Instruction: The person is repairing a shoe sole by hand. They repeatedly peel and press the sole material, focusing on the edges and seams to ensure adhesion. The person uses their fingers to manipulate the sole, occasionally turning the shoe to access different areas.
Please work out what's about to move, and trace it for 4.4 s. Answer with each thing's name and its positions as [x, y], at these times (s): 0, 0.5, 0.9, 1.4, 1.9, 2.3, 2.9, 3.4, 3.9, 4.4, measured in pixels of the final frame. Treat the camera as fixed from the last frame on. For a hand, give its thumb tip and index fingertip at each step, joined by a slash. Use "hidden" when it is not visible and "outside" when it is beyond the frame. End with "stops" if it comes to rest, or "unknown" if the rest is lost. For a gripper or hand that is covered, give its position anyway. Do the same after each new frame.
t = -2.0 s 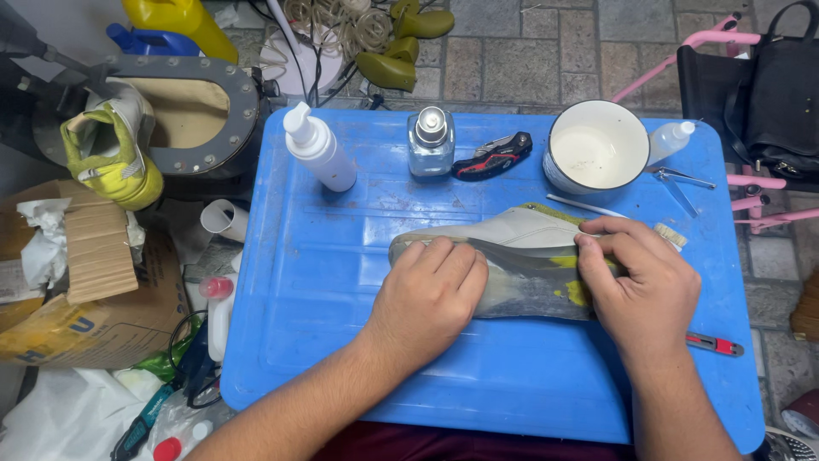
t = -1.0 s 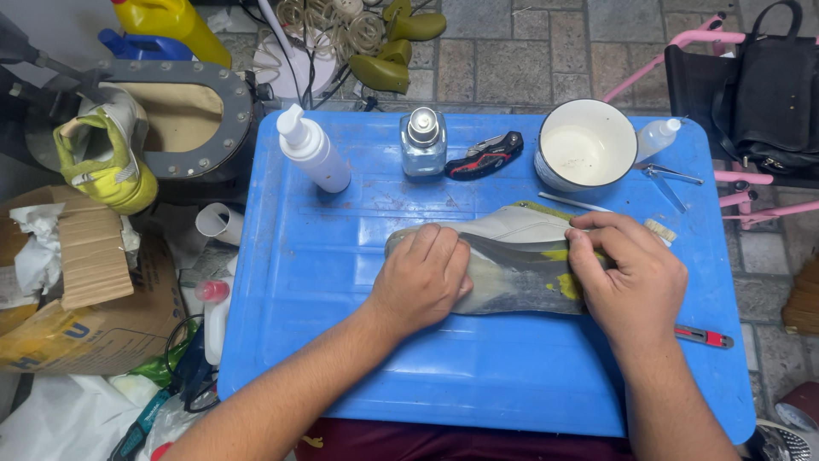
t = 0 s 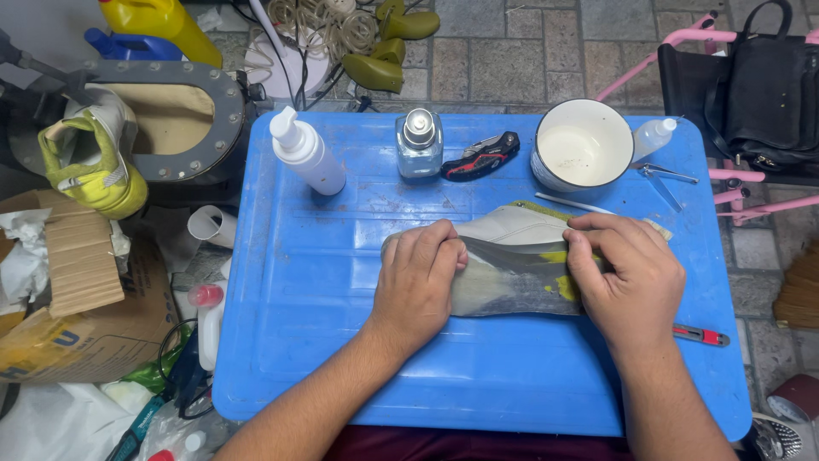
left hand: [455, 260]/[460, 252] [454, 261]/[455, 256] [451, 266]/[449, 257] [452, 272]/[457, 255] [465, 275]/[472, 265] [462, 269]/[465, 247] [464, 258]/[460, 238] [470, 266]/[470, 249] [457, 265]/[456, 250] [461, 271]/[458, 240]
right hand: [574, 234]/[574, 235] [496, 277]/[503, 261] [464, 275]/[463, 255] [483, 267]/[479, 260] [494, 278]/[486, 272] [524, 282]/[525, 275] [514, 269]/[523, 263] [473, 273]/[478, 258] [465, 264]/[470, 245] [476, 265]/[477, 259]

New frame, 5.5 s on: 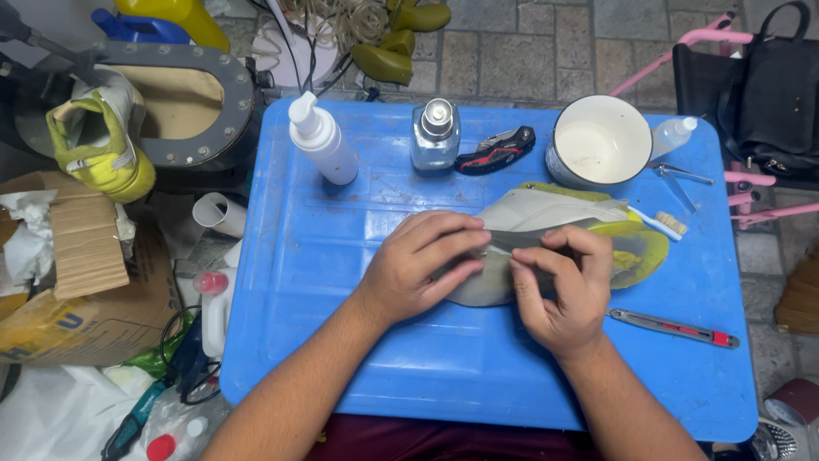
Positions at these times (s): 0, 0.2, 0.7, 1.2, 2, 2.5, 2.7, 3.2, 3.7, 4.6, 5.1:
grey, white and yellow sneaker with worn sole: [534, 246] [532, 245] [531, 246] [530, 247] [539, 246] [531, 239] [531, 239] [543, 252] [482, 287] [487, 293] [515, 282]
left hand: [477, 270]/[483, 238] [483, 256]/[484, 237] [478, 254]/[479, 237] [468, 257]/[464, 239] [478, 267]/[475, 251] [467, 262]/[482, 241] [474, 262]/[483, 243] [468, 291]/[471, 245] [406, 332]/[406, 296] [418, 322]/[427, 297] [458, 271]/[461, 259]
right hand: [519, 261]/[525, 254] [514, 256]/[516, 244] [483, 263]/[488, 242] [479, 262]/[481, 247] [496, 267]/[495, 262] [485, 282]/[481, 274] [490, 273]/[489, 262] [669, 223]/[676, 198] [609, 236]/[624, 206] [542, 195]/[582, 99] [517, 286]/[528, 251]

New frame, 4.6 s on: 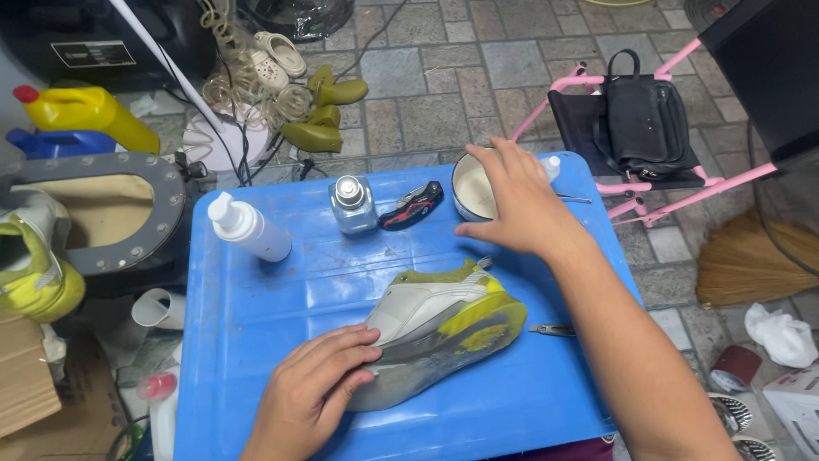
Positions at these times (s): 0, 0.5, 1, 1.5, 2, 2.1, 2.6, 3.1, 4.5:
grey, white and yellow sneaker with worn sole: [429, 333] [451, 317] [439, 317] [440, 320] [441, 318] [442, 317] [442, 314] [445, 314] [453, 314]
left hand: [370, 376]/[373, 350] [398, 318]/[399, 306] [400, 325]/[394, 313] [393, 328]/[394, 323] [397, 331]/[394, 332] [397, 329]/[394, 332] [400, 333]/[394, 334] [400, 332]/[392, 332] [396, 332]/[391, 319]
right hand: [462, 231]/[473, 146] [454, 320]/[456, 285] [447, 310]/[452, 289] [405, 335]/[400, 320] [405, 338]/[396, 320] [407, 336]/[393, 317] [407, 341]/[401, 322] [413, 335]/[400, 319] [401, 346]/[398, 320]

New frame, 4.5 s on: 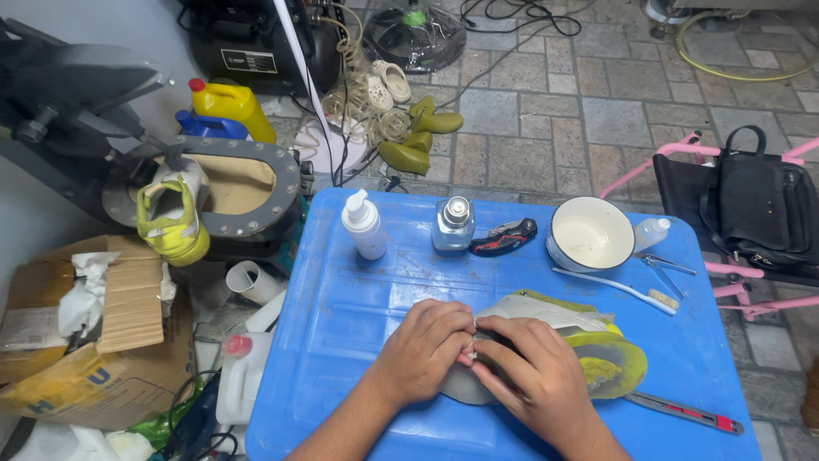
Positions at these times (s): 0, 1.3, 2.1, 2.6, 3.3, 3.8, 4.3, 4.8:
left hand: [469, 354]/[468, 340] [480, 367]/[483, 352] [462, 362]/[458, 357] [409, 347]/[396, 348] [454, 334]/[445, 352] [436, 318]/[443, 339] [435, 318]/[441, 344] [436, 320]/[435, 336]
right hand: [473, 368]/[477, 342] [485, 360]/[489, 354] [485, 370]/[492, 351] [500, 362]/[499, 343] [619, 349]/[617, 318] [618, 332]/[610, 308] stops

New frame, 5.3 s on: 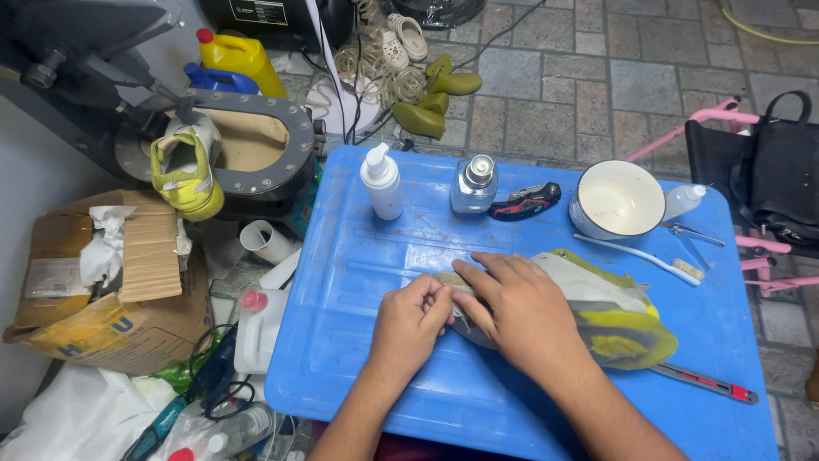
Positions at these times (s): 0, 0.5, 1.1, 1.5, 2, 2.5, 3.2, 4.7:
left hand: [450, 289]/[445, 307] [440, 304]/[441, 278] [446, 287]/[453, 277] [440, 286]/[446, 281] [463, 282]/[445, 315] [459, 282]/[455, 302] [452, 292]/[451, 313] [433, 274]/[444, 311]
right hand: [458, 299]/[461, 263] [475, 278]/[466, 256] [474, 281]/[470, 260] [470, 281]/[471, 266] [486, 283]/[470, 262] [475, 285]/[466, 265] [466, 285]/[464, 268] [477, 283]/[463, 262]

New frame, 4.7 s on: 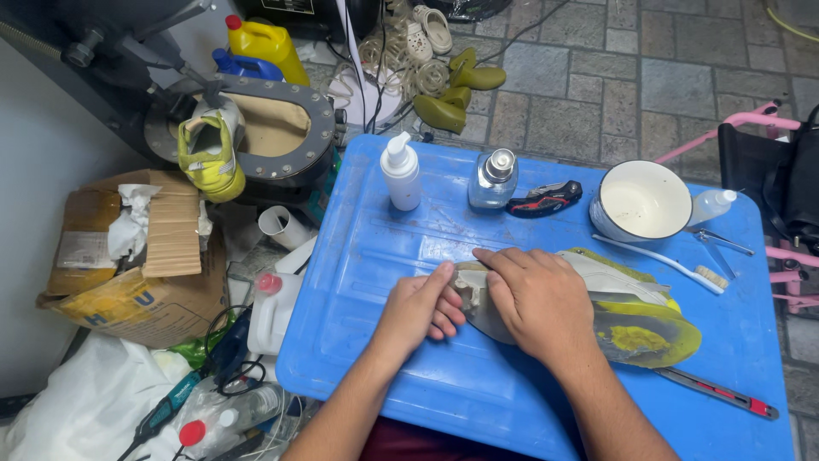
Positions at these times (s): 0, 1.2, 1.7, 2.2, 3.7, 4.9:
left hand: [446, 265]/[455, 303] [461, 280]/[462, 298] [475, 265]/[470, 282] [460, 278]/[464, 293] [273, 312]/[282, 303] [470, 279]/[473, 302]

